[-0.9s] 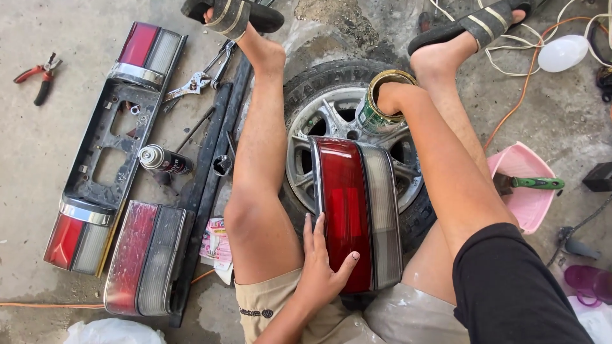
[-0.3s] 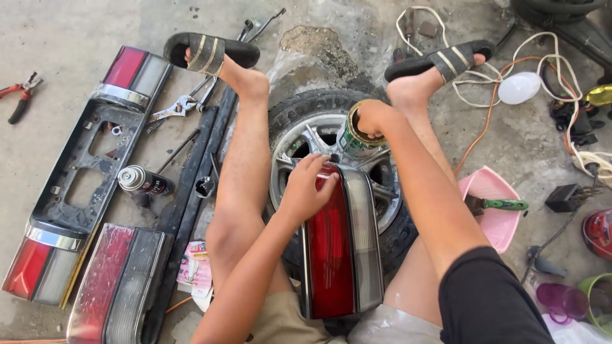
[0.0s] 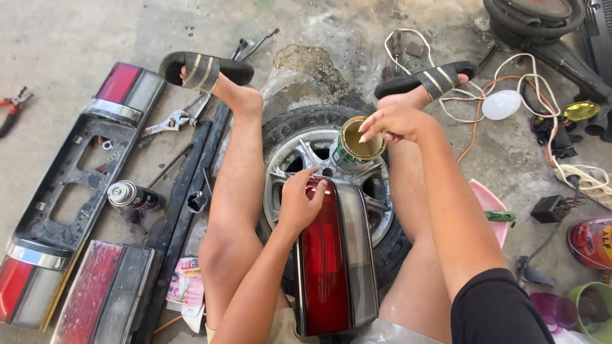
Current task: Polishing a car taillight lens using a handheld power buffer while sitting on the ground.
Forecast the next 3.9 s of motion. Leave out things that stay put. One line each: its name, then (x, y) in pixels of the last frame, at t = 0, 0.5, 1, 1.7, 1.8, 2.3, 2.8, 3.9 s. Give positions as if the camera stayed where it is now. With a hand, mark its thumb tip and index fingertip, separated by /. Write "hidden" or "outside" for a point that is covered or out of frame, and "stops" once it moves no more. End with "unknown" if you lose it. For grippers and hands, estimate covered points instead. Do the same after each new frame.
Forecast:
right hand: (371, 135)/(362, 131) (382, 183)/(373, 179) (363, 210)/(353, 205) (374, 208)/(365, 194) (371, 213)/(362, 198) (371, 291)/(356, 277) (359, 336)/(362, 313) (333, 297)/(354, 259)

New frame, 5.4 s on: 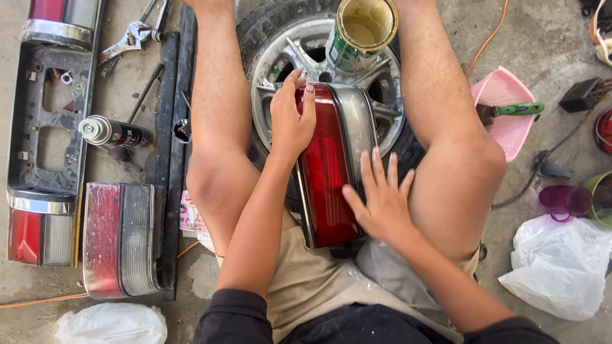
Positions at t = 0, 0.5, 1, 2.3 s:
right hand: (345, 191)/(363, 154) (338, 124)/(354, 96) (339, 173)/(369, 138) (346, 223)/(368, 181)

